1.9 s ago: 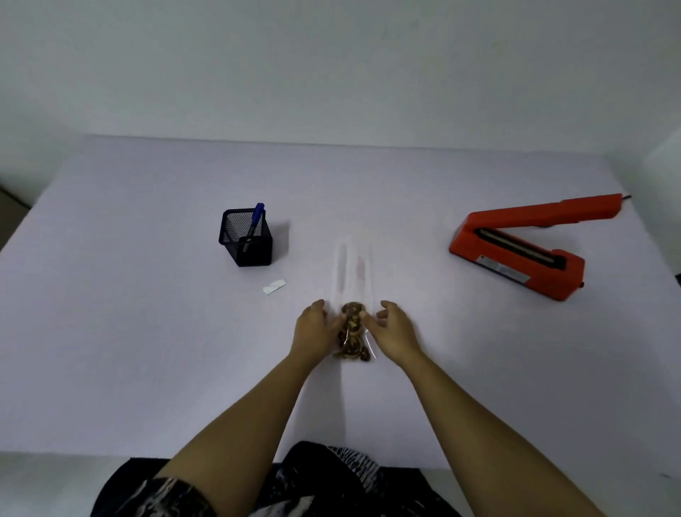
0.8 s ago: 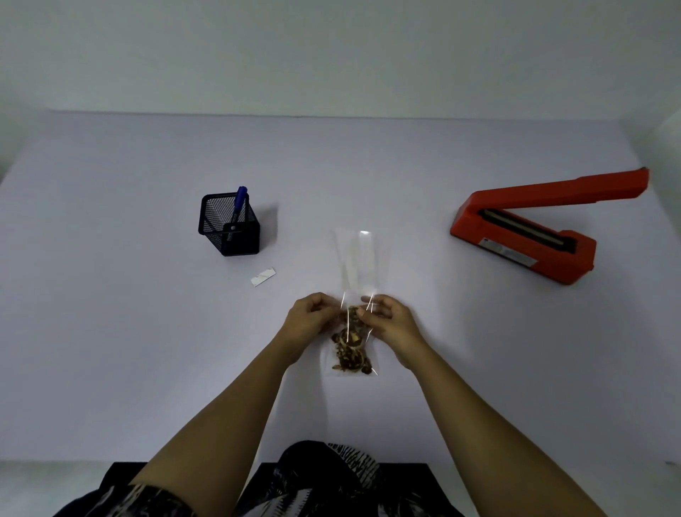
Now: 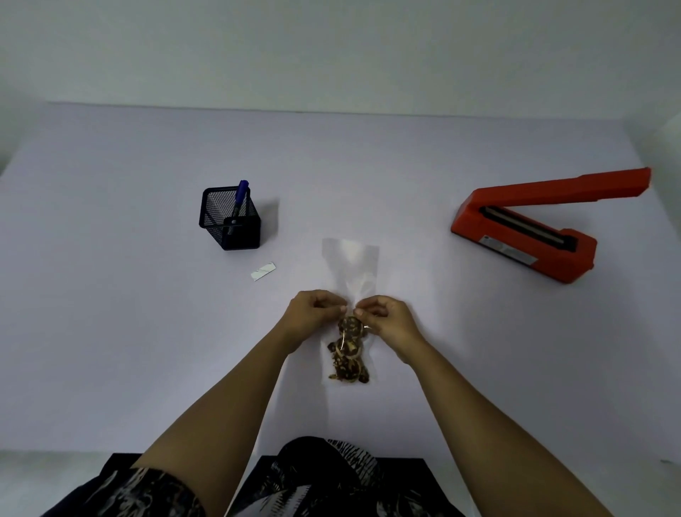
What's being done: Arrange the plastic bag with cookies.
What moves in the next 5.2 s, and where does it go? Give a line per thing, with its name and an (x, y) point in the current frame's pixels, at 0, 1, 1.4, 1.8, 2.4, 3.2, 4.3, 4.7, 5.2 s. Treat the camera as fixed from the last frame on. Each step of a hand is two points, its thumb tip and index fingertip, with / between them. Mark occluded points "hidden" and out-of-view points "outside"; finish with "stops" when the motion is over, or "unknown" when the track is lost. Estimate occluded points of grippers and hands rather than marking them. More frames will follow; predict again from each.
left hand: (343, 309)/(346, 304) (342, 307)/(346, 303) (342, 299)/(348, 304) (340, 302)/(346, 296) (343, 298)/(346, 287) (343, 306)/(338, 304) (340, 315)/(349, 289) (345, 315)/(349, 267) (337, 317)/(345, 301)
right hand: (355, 314)/(356, 308) (359, 309)/(359, 304) (361, 303)/(360, 300) (362, 304)/(363, 295) (366, 295)/(368, 292) (369, 313)/(369, 294) (370, 315)/(364, 289) (369, 316)/(366, 274) (370, 314)/(370, 292)

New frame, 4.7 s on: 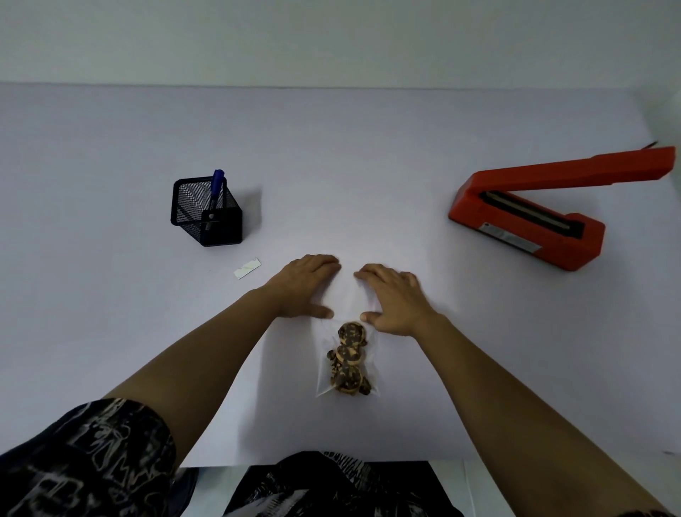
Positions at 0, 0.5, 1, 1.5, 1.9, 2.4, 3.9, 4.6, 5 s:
clear plastic bag of cookies: (350, 323) (348, 322) (348, 321) (349, 321) (349, 320) (349, 320) (347, 320) (369, 341) (369, 341)
left hand: (334, 313)/(338, 260) (326, 315)/(334, 298) (329, 310)/(341, 283) (334, 310)/(345, 262) (331, 311)/(332, 286) (330, 314)/(328, 300) (325, 287)/(331, 270) (347, 260)/(336, 234) (445, 228)/(430, 194)
right hand: (360, 313)/(356, 268) (362, 312)/(360, 288) (361, 310)/(353, 286) (360, 311)/(360, 258) (362, 310)/(362, 276) (363, 309)/(352, 296) (359, 286)/(361, 252) (413, 267)/(428, 251) (533, 280)/(592, 276)

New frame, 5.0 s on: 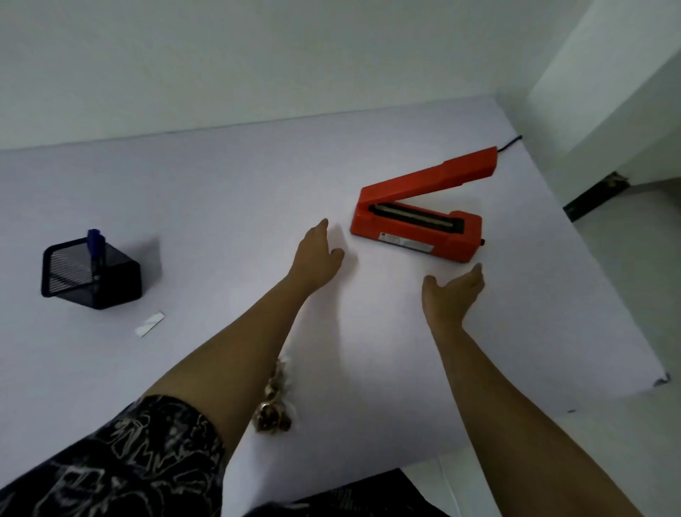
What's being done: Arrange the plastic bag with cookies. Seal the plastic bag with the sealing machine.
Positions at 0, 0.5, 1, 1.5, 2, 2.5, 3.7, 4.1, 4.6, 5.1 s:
clear plastic bag of cookies: (280, 368) (280, 368) (280, 368) (280, 368) (280, 368) (280, 368) (394, 327) (421, 315) (419, 316) (417, 307)
red heat sealing machine: (416, 224) (420, 232) (425, 259) (428, 261) (423, 261) (424, 259) (424, 259) (424, 259) (424, 259) (436, 257)
left hand: (339, 248)/(321, 217) (367, 253)/(360, 222) (387, 248)/(360, 222) (387, 230)/(371, 204) (378, 232)/(356, 206) (252, 312)/(233, 298) (382, 297)/(384, 297) (411, 279)/(414, 289) (407, 278)/(412, 289) (408, 269)/(413, 281)
right hand: (430, 279)/(478, 266) (446, 282)/(474, 248) (461, 298)/(488, 271) (458, 305)/(492, 272) (462, 312)/(499, 283) (320, 341)/(329, 325) (410, 304)/(409, 307) (432, 291)/(430, 292) (488, 242)/(481, 243) (433, 153)/(425, 119)

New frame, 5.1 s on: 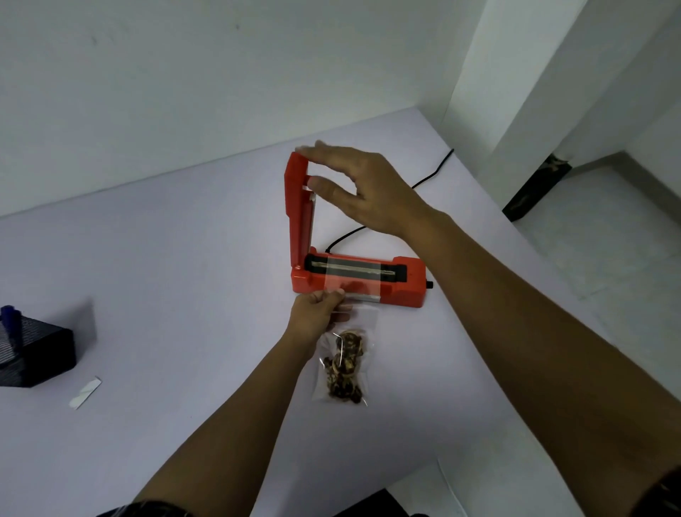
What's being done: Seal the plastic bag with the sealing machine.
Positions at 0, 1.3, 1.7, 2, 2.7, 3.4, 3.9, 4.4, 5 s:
left hand: (339, 290)/(347, 301) (343, 294)/(349, 303) (342, 294)/(349, 303) (343, 304)/(348, 311) (343, 304)/(350, 311) (343, 305)/(349, 312) (343, 305)/(350, 310) (341, 299)/(350, 307) (339, 296)/(349, 301)
right hand: (313, 179)/(303, 148) (404, 253)/(400, 240) (398, 249)/(400, 226) (396, 247)/(402, 224) (399, 247)/(403, 224) (399, 248)/(403, 224) (397, 246)/(402, 223) (396, 244)/(398, 206) (303, 187)/(296, 149)

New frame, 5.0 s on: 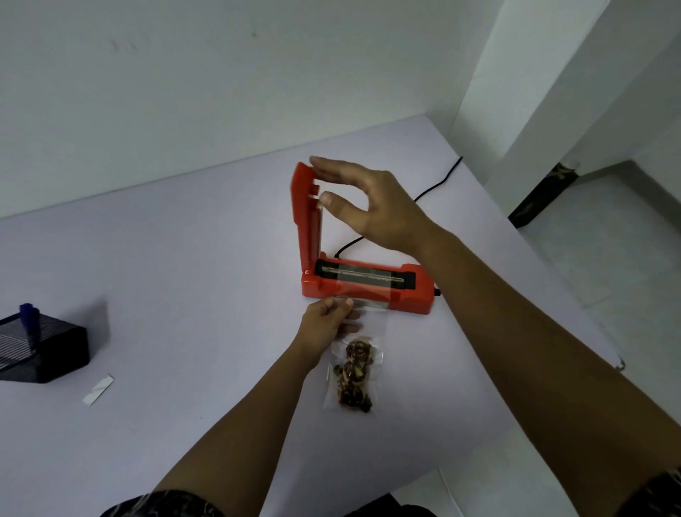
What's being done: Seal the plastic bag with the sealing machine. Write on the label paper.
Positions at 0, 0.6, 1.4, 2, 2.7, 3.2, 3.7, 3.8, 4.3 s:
clear plastic bag of cookies: (359, 337) (359, 335) (373, 328) (379, 327) (249, 414) (217, 423) (208, 421) stops
red heat sealing machine: (366, 281) (365, 281) (363, 282) (363, 281) (383, 268) stops
left hand: (349, 301)/(358, 307) (351, 289)/(352, 302) (356, 281)/(354, 278) (363, 280)/(361, 279) (214, 363)/(222, 370) (195, 367)/(197, 382) (172, 361)/(158, 360) (129, 364)/(123, 362) outside
right hand: (321, 198)/(314, 160) (412, 315)/(421, 258) (409, 307)/(423, 259) (410, 307)/(424, 259) (268, 412)/(263, 411) (239, 415)/(245, 420) (223, 387)/(235, 376) (196, 375)/(203, 366) (11, 309)/(32, 293)

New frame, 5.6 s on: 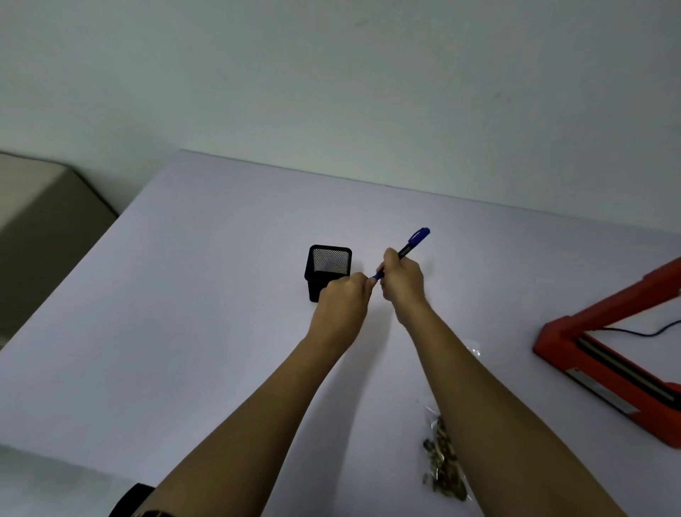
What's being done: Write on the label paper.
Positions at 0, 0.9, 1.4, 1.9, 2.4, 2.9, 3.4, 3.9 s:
blue marker pen: (403, 252) (409, 308) (381, 314) (379, 319) (378, 321) (372, 319) (364, 311) (366, 312)
small blue pen cap: (377, 276) (292, 345) stops
left hand: (369, 277)/(361, 288) (295, 344)/(286, 334) (339, 332)/(333, 322) (338, 330)/(333, 333) (332, 341)/(333, 329) (336, 337)/(332, 330) (336, 331)/(334, 329) (336, 332)/(333, 329)
right hand: (390, 253)/(377, 272) (383, 297)/(378, 307) (352, 310)/(354, 311) (352, 313)/(353, 316) (351, 315)/(351, 318) (344, 315)/(345, 320) stops

